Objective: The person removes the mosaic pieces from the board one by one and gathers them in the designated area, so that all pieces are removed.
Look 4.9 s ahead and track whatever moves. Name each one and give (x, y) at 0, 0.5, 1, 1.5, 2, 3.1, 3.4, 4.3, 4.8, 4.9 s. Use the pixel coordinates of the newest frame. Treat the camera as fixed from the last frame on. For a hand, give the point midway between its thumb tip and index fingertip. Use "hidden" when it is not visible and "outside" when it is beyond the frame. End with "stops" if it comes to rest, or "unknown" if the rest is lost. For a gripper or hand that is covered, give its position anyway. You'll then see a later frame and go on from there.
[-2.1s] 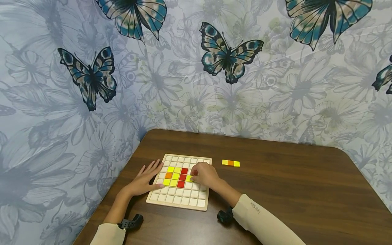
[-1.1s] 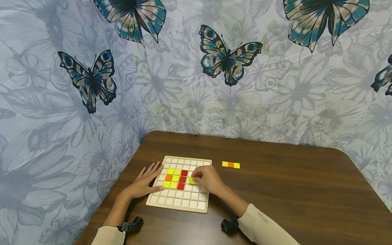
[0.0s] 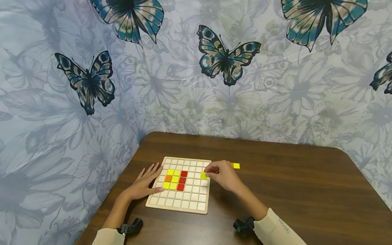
yellow mosaic tile: (203, 176) (211, 169) (220, 162) (228, 161) (233, 160) (243, 165) stops
right hand: (200, 174) (208, 167) (216, 160) (224, 158) (230, 158) (240, 161) (239, 162) (238, 156) (224, 158) (215, 162)

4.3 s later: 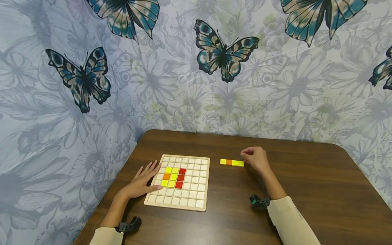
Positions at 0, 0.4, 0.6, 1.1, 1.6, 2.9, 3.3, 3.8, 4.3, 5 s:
red mosaic tile: (183, 171) (183, 171) (183, 171) (183, 171) (183, 171) (182, 171) (181, 171) (182, 171) (181, 171) (191, 171)
right hand: (236, 154) (222, 155) (214, 159) (196, 166) (186, 169) (178, 171) (178, 172) (178, 171) (177, 169) (186, 168)

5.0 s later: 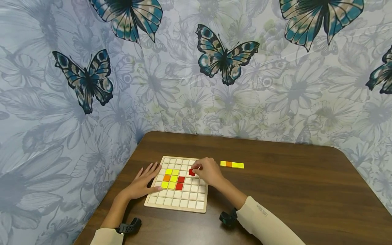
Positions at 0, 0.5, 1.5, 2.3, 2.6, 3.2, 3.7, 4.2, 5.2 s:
red mosaic tile: (192, 172) (203, 171) (223, 164) (235, 159) (238, 159) (243, 161) (247, 163) (247, 165) (247, 166)
right hand: (187, 170) (199, 169) (219, 162) (230, 157) (234, 157) (239, 158) (243, 160) stops

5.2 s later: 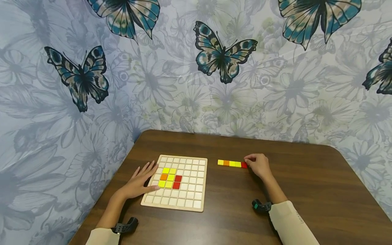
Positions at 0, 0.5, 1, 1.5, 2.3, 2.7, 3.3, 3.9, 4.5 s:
right hand: (240, 159) (239, 152) (224, 154) (208, 164) (185, 176) (180, 177) (177, 177) stops

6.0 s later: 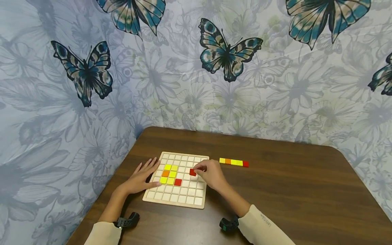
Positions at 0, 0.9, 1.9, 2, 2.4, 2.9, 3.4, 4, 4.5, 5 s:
red mosaic tile: (193, 172) (209, 167) (220, 166) stops
right hand: (189, 170) (206, 165) (216, 164) (217, 164) (218, 164) (219, 165) (219, 165) (218, 165) (218, 166) (216, 164)

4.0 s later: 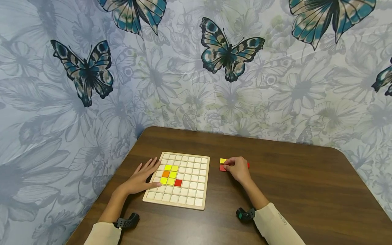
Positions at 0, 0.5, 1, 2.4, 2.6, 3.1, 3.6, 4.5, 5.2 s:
red mosaic tile: (178, 182) (178, 182) (178, 182) (178, 182) (178, 182) (178, 183) (178, 183) (179, 183) (192, 179)
right hand: (219, 165) (219, 167) (216, 164) (181, 183) (178, 183) (176, 183) (176, 183) (176, 180) (188, 177)

